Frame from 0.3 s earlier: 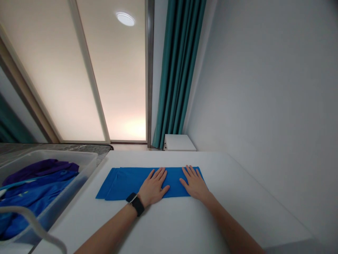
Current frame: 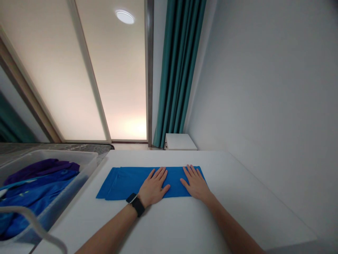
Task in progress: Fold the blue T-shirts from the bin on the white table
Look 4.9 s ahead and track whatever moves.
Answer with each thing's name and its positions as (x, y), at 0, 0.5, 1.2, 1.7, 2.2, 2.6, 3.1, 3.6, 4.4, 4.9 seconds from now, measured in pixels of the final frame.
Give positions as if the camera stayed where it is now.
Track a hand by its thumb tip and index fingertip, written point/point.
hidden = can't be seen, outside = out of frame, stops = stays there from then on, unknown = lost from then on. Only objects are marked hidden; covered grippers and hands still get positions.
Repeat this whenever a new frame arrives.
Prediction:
left hand: (171, 186)/(169, 172) (142, 184)/(140, 170) (136, 184)/(144, 171) (137, 196)/(151, 182) (137, 196)/(151, 182) (139, 201)/(150, 184) (142, 200)/(152, 185) (143, 209)/(154, 191) (144, 203)/(151, 185) (158, 208)/(158, 187)

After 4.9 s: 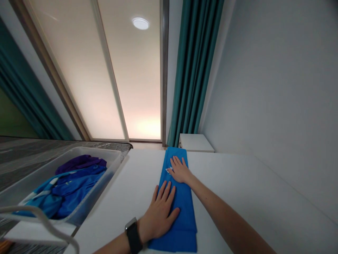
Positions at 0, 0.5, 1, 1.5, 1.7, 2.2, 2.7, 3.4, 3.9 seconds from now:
left hand: (179, 209)/(177, 187) (178, 217)/(178, 193) (175, 219)/(175, 195) (155, 186)/(159, 180) (159, 179)/(163, 171) (165, 160)/(167, 155) (167, 156)/(167, 149) (168, 167)/(168, 157) (165, 179)/(168, 167)
right hand: (168, 168)/(171, 159) (168, 170)/(170, 161) (166, 175)/(167, 165) (164, 196)/(162, 179) (164, 206)/(160, 185) (164, 213)/(159, 190) (164, 217)/(159, 191) stops

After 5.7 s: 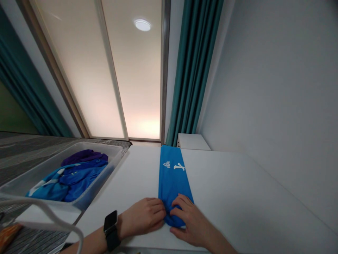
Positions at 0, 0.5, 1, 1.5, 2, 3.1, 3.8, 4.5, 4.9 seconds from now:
blue T-shirt with white PEAK logo: (174, 179) (174, 178) (173, 186) (173, 177) (172, 171) (172, 174) stops
left hand: (164, 219)/(165, 221) (167, 216)/(171, 204) (165, 206)/(163, 213) (166, 181)/(162, 188) (163, 167)/(160, 171) (163, 169)/(160, 175) (162, 167)/(161, 168) (162, 187)/(164, 185) (160, 170)/(161, 166)
right hand: (171, 234)/(169, 219) (177, 207)/(172, 208) (176, 209)/(172, 207) (180, 185)/(178, 185) (177, 171)/(175, 168) (179, 173)/(178, 170) (183, 182)/(184, 176) (183, 186)/(182, 180) (185, 172)/(183, 169)

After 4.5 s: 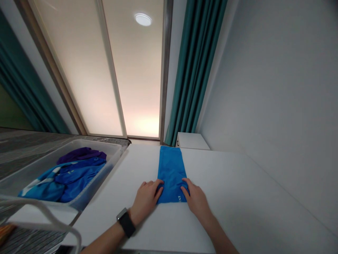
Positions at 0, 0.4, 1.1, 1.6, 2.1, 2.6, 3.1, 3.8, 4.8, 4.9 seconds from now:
left hand: (162, 187)/(164, 185) (160, 170)/(161, 165) (174, 176)/(176, 166) (179, 185)/(178, 172) (182, 185)/(180, 172) (181, 185)/(181, 172) (179, 189)/(178, 175) (178, 186)/(178, 172) (169, 181)/(169, 170) (168, 180)/(167, 168)
right hand: (183, 187)/(182, 180) (185, 172)/(183, 168) (184, 170)/(183, 169) (186, 181)/(182, 176) (189, 186)/(186, 180) (186, 187)/(183, 181) (186, 186)/(182, 179) (181, 169)/(182, 169) (174, 179)/(174, 168) (173, 180)/(174, 168)

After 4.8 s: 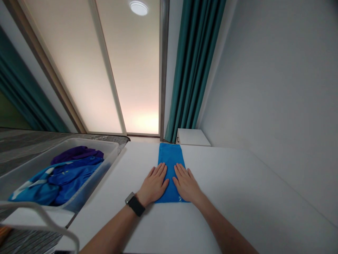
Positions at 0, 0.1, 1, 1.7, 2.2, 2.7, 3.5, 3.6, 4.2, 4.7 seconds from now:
left hand: (169, 180)/(168, 167) (168, 179)/(166, 166) (159, 164)/(162, 163) (160, 164)/(161, 167) (160, 164)/(160, 167) (160, 164)/(161, 167) (189, 174)/(186, 174) (189, 175)/(185, 173) (189, 174)/(185, 174) (176, 179)/(180, 168)
right hand: (174, 177)/(174, 166) (173, 178)/(174, 166) (181, 167)/(182, 167) (182, 167)/(180, 165) (170, 179)/(171, 167) (176, 174)/(175, 165) (189, 185)/(190, 192) (190, 185)/(190, 191) (190, 186)/(191, 190) (195, 185)/(190, 187)

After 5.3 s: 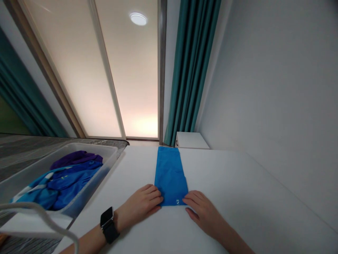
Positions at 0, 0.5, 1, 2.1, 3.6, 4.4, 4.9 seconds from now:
blue T-shirt with white PEAK logo: (170, 176) (170, 175) (170, 176) (170, 183) stops
left hand: (162, 207)/(163, 204) (163, 203)/(162, 204) (162, 203)/(162, 205) (150, 174)/(154, 172) (158, 185)/(162, 180) (160, 156)/(161, 153) (162, 154)/(164, 155)
right hand: (188, 208)/(182, 203) (187, 203)/(180, 200) (187, 205)/(181, 205) (177, 175)/(177, 176) (164, 195)/(166, 179) stops

